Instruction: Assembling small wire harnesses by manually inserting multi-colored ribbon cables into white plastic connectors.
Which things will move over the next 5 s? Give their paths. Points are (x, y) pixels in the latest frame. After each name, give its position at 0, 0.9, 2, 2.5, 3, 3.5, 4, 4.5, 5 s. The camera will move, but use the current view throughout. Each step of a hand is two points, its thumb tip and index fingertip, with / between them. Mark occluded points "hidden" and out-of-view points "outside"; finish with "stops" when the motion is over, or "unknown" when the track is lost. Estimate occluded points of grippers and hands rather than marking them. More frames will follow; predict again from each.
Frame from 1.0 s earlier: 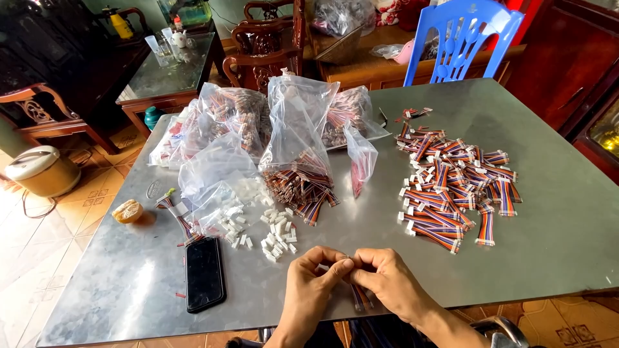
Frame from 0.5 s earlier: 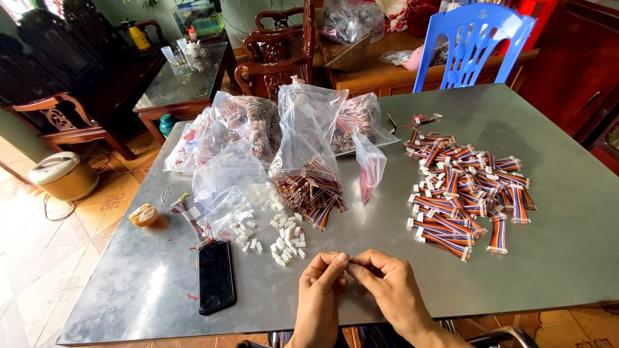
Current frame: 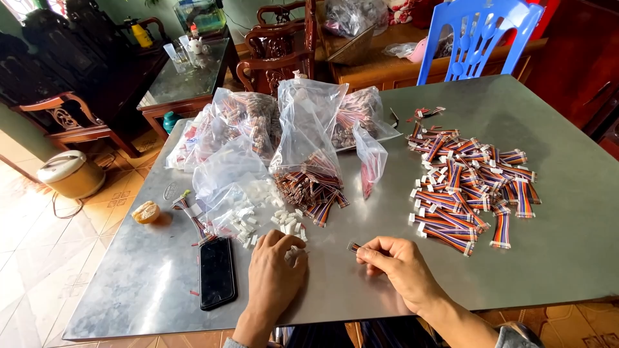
multi-colored ribbon cable: (358, 249) (361, 251) (367, 260) (367, 259) (366, 259) (363, 258) stops
white plastic connector: hidden (345, 249) (356, 257) (357, 258) (356, 257) (355, 256) stops
left hand: (300, 255)/(303, 248) (339, 246)/(345, 240) (350, 252)/(358, 248) (349, 260)/(358, 252) (349, 259)/(359, 252) (348, 257)/(358, 251) (349, 258)/(357, 249) (349, 257)/(356, 250) (347, 251)/(355, 244)
right hand: (360, 253)/(359, 261) (362, 252)/(358, 260) (365, 257)/(370, 273) (370, 258)/(378, 272) (365, 258)/(365, 264) (363, 254)/(367, 270) (362, 263)/(367, 274) (360, 260)/(363, 268) (359, 255)/(362, 266)

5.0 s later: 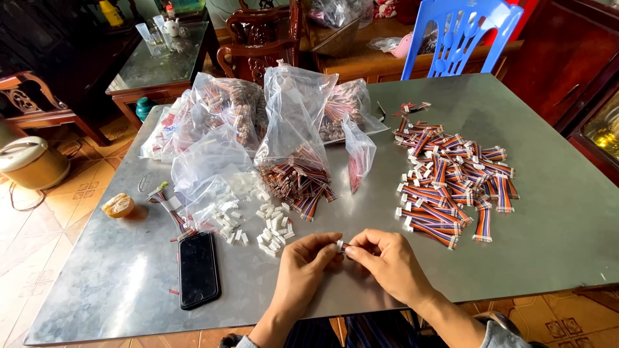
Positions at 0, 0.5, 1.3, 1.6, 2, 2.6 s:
multi-colored ribbon cable: (349, 249) (349, 251) (348, 252) (349, 257) (347, 261) (364, 248)
left hand: (335, 244)/(343, 237) (338, 243)/(342, 254) (335, 239)/(332, 259) (337, 240)/(337, 259) (336, 238)/(335, 257) (324, 223)/(311, 207)

